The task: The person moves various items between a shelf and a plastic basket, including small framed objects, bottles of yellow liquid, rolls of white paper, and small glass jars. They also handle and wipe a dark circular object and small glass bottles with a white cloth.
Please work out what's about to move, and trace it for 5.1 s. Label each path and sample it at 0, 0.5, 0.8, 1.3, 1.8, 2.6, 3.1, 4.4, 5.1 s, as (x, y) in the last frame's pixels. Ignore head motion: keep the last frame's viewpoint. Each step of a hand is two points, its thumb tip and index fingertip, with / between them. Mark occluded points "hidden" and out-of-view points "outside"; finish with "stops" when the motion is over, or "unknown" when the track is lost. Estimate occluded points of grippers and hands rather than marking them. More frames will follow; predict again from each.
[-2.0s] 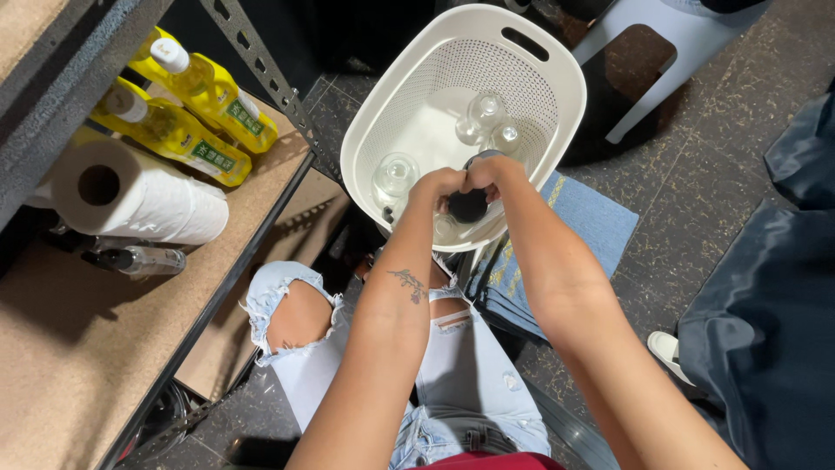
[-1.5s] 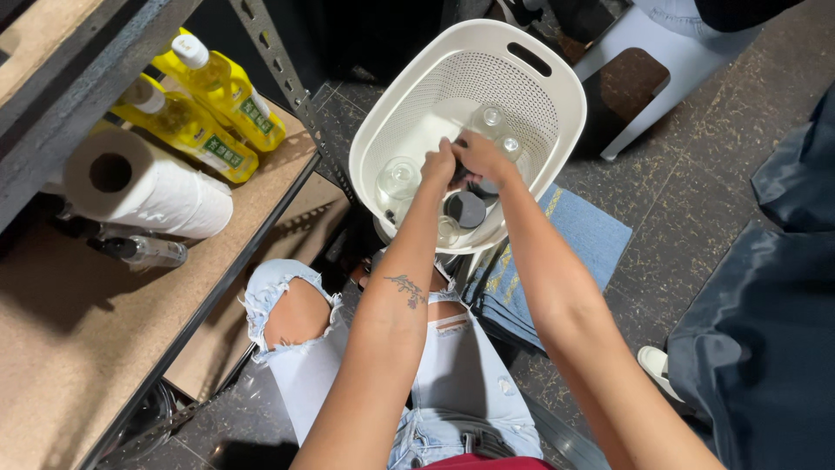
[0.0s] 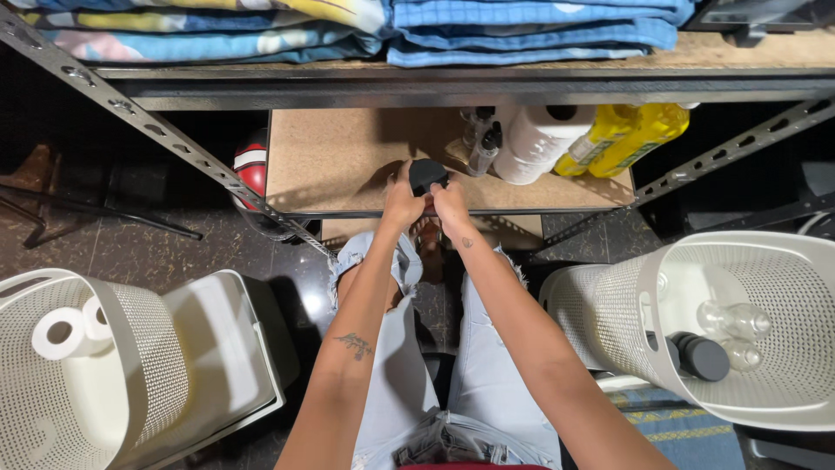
round black container: (428, 176) (431, 157) (431, 154) (435, 131) (438, 108) stops
round black container: (669, 352) (669, 352) (669, 352) (669, 352) (669, 352) (669, 352) (675, 356) (757, 312) (526, 190)
left hand: (432, 189)/(408, 157) (424, 172)/(406, 147) (425, 156)/(420, 150) (426, 160)/(421, 149) (459, 219)/(458, 199) (700, 334)/(693, 323) (685, 337)/(665, 330) (766, 310)/(748, 292) (518, 195)/(504, 170)
right hand: (426, 183)/(432, 188) (442, 169)/(452, 159) (443, 154)/(451, 143) (435, 157)/(437, 156) (471, 220)/(458, 198) (706, 349)/(697, 352) (708, 359)/(695, 353) (791, 315)/(785, 316) (547, 194)/(554, 177)

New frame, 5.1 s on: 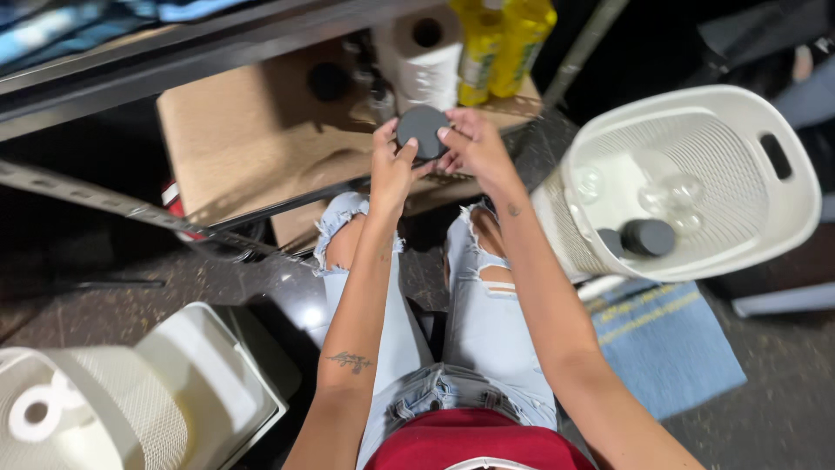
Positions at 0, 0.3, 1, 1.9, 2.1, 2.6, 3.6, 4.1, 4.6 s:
round black container: (423, 133) (343, 146) hidden hidden hidden (327, 85) stops
round black container: (608, 243) (608, 243) (608, 243) (608, 243) (608, 243) (608, 243) (622, 253) (622, 250) (631, 224)
left hand: (413, 139)/(397, 120) (339, 155)/(315, 137) (304, 74)/(292, 77) (296, 76)/(288, 85) (308, 97)/(300, 105) (440, 190)/(449, 175) (649, 212)/(635, 213) (639, 227)/(626, 227) (634, 211)/(623, 212)
right hand: (438, 130)/(444, 113) (355, 146)/(361, 138) (342, 114)/(345, 109) (343, 113)/(345, 108) (343, 116)/(344, 113) (453, 199)/(446, 192) (624, 232)/(629, 236) (623, 217)/(631, 226) (638, 205)/(644, 215)

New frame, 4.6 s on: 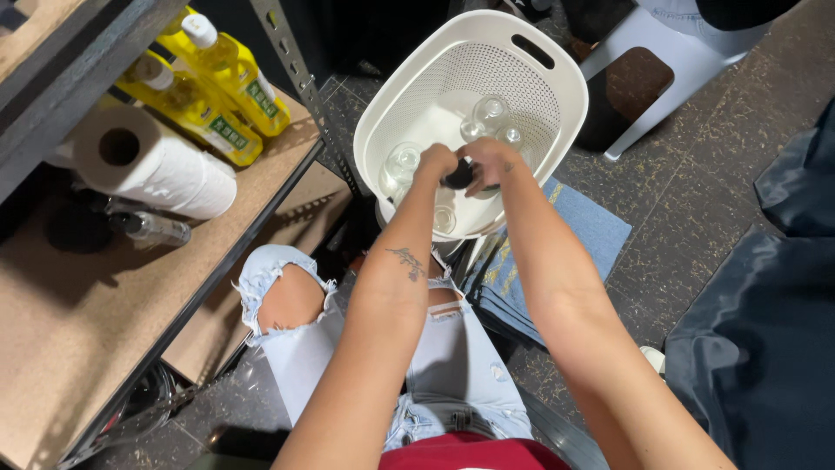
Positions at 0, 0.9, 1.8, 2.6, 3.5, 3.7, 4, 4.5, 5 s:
round black container: (458, 172) (244, 239) (103, 263) hidden (64, 230) stops
round black container: (488, 184) (488, 184) (488, 184) (488, 184) (488, 184) (488, 184) (488, 184) (487, 167) (487, 155)
left hand: (455, 157)/(450, 161) (237, 262)/(201, 229) (76, 274)/(55, 284) (7, 274)/outside (334, 199)/(321, 170) (431, 138)/(424, 108) (462, 135)/(463, 148) (464, 150)/(469, 165) (471, 136)/(481, 147)
right hand: (449, 156)/(465, 156) (240, 251)/(228, 214) (104, 260)/(110, 241) (93, 258)/(103, 244) (344, 210)/(327, 176) (442, 135)/(434, 111) (496, 144)/(498, 139) (482, 161)/(482, 144) (476, 151)/(479, 134)

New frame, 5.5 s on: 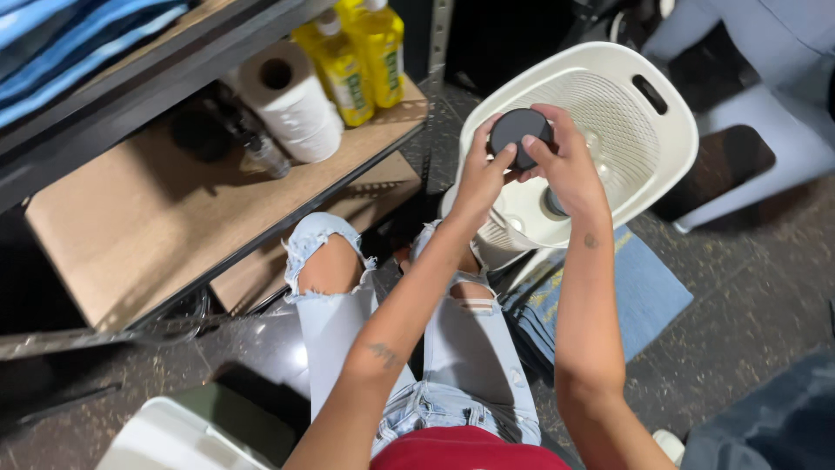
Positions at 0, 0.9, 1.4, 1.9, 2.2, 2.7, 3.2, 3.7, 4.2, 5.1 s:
round black container: (519, 137) (218, 204) (226, 186) (221, 184) (219, 177) stops
round black container: (556, 201) (556, 201) (556, 201) (556, 201) (556, 201) (556, 201) (551, 197) (534, 204) (543, 193) (317, 168)
left hand: (513, 142)/(498, 113) (224, 217)/(182, 199) (225, 203)/(192, 186) (220, 207)/(186, 194) (248, 229)/(211, 223) (510, 148)/(498, 124) (542, 188)/(522, 195) (524, 184)/(531, 189) (524, 172)/(526, 183) (296, 183)/(284, 165)
right hand: (529, 137)/(536, 106) (220, 210)/(227, 195) (220, 204)/(241, 180) (210, 205)/(229, 176) (267, 248)/(255, 236) (552, 148)/(545, 143) (543, 177)/(556, 179) (522, 184)/(530, 190) (532, 177)/(536, 174) (323, 152)/(318, 139)

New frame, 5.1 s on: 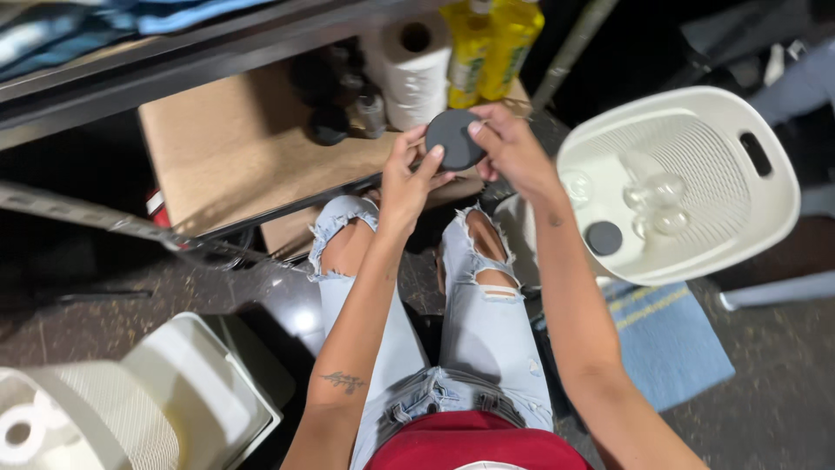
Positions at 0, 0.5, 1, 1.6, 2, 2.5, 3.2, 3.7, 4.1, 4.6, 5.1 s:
round black container: (454, 140) (316, 139) (322, 116) (323, 119) (317, 115) stops
round black container: (603, 238) (603, 238) (603, 238) (603, 238) (603, 238) (603, 238) (603, 238) (599, 226) (618, 214) (604, 137) (365, 129)
left hand: (436, 148)/(426, 128) (295, 144)/(285, 130) (301, 121)/(299, 116) (308, 122)/(301, 116) (307, 155)/(295, 151) (547, 143)/(550, 125) (612, 189)/(583, 193) (626, 194)/(597, 207) (641, 190)/(617, 192) (605, 119)/(597, 118) (338, 111)/(349, 107)
right hand: (474, 125)/(468, 113) (327, 144)/(332, 131) (333, 128)/(335, 126) (329, 128)/(333, 133) (349, 162)/(349, 142) (565, 147)/(556, 130) (619, 210)/(621, 219) (626, 199)/(627, 206) (646, 182)/(645, 188) (629, 120)/(616, 126) (382, 114)/(375, 114)

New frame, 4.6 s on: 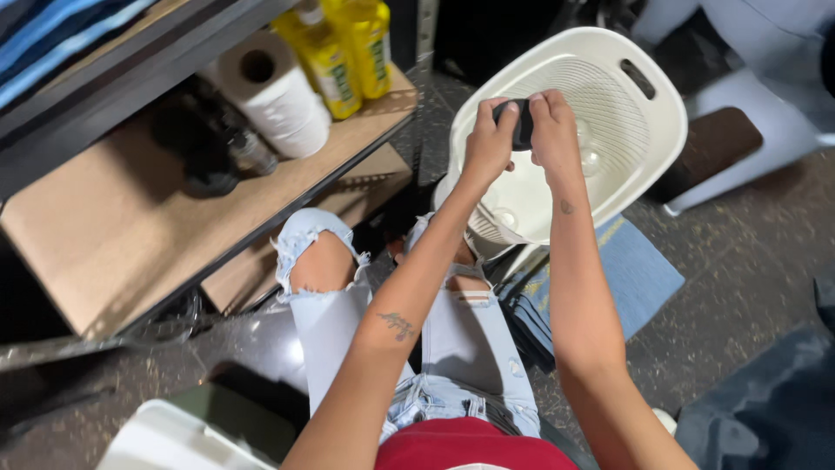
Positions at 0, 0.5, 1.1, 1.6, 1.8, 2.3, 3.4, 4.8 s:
round black container: (518, 124) (266, 191) (202, 175) (217, 169) (213, 169) (214, 168) (202, 150) (202, 150)
left hand: (513, 106)/(506, 103) (218, 186)/(233, 173) (175, 183)/(165, 177) (199, 173)/(194, 167) (194, 172)/(189, 167) (191, 171)/(187, 169) (483, 111)/(482, 87) (517, 104)/(500, 113)
right hand: (539, 96)/(529, 103) (275, 167)/(269, 167) (207, 175)/(222, 167) (210, 163)/(221, 159) (205, 164)/(217, 159) (210, 162)/(226, 160) (495, 103)/(485, 92) (527, 100)/(530, 119)

